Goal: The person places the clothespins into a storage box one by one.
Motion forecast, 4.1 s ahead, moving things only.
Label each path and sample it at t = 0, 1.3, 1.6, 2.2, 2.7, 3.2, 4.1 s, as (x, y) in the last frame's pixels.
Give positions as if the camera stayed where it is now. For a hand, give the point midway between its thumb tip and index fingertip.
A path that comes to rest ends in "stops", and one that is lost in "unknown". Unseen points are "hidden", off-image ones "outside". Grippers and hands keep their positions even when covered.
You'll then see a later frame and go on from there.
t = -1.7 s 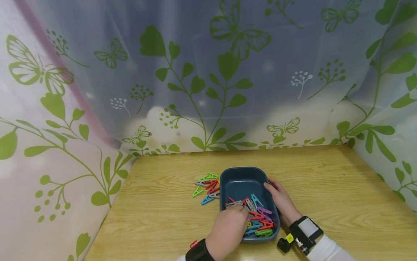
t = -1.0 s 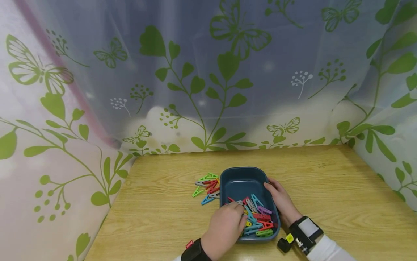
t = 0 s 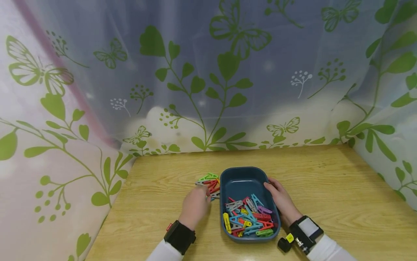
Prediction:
blue clothespin: hidden hidden (219, 195) hidden hidden hidden (236, 215)
left hand: (210, 194) (209, 195) (218, 193) (239, 209) (241, 212) (241, 213) (208, 188)

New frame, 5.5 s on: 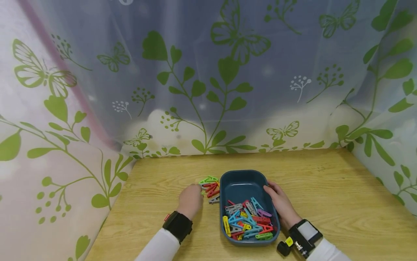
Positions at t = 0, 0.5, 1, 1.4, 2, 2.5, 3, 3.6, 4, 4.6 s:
left hand: (201, 193) (202, 193) (201, 191) (201, 191) (200, 187) (213, 184) (236, 198) (236, 203) (236, 203) (233, 197)

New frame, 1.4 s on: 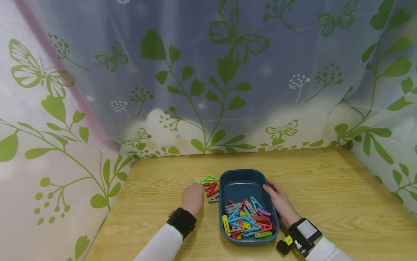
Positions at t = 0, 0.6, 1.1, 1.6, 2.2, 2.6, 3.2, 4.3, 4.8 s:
left hand: (201, 191) (199, 187) (212, 183) (236, 198) (235, 202) (235, 202) (232, 196) (214, 192) (219, 194)

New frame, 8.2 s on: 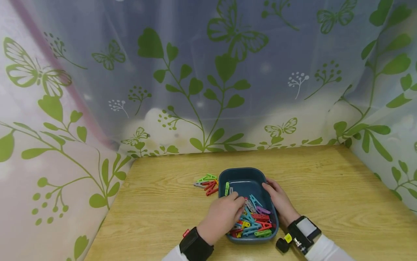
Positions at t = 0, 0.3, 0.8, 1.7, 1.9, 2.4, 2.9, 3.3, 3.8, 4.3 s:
coral red clothespin: (212, 191) hidden hidden (215, 190) (215, 190) (214, 190) (214, 188) (214, 180) (236, 193) (247, 203)
left hand: (243, 202) (230, 191) (215, 184) (214, 188) (213, 188) (213, 189) (210, 185) (214, 180) (236, 194) (244, 206)

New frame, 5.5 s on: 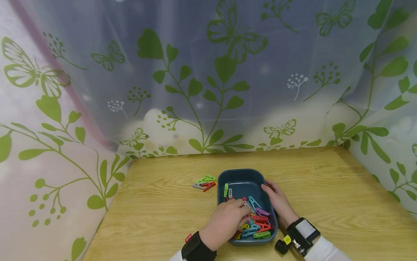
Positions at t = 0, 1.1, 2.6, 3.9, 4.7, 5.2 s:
red clothespin: (208, 186) hidden (210, 186) (214, 174) (234, 192) (234, 197)
left hand: (248, 213) (212, 179) (206, 187) (211, 178) (228, 194) (228, 198)

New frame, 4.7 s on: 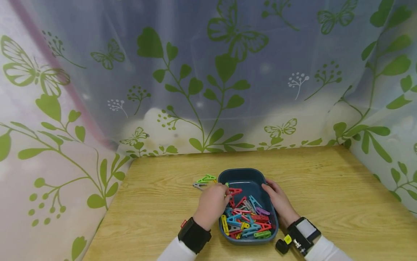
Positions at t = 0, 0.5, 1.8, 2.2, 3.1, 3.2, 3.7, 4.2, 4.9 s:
red clothespin: (235, 191) (234, 197) (236, 201) stops
left hand: (229, 194) (228, 197) (230, 199) (221, 185) (203, 185) (202, 186) (200, 190) (203, 184) (230, 195)

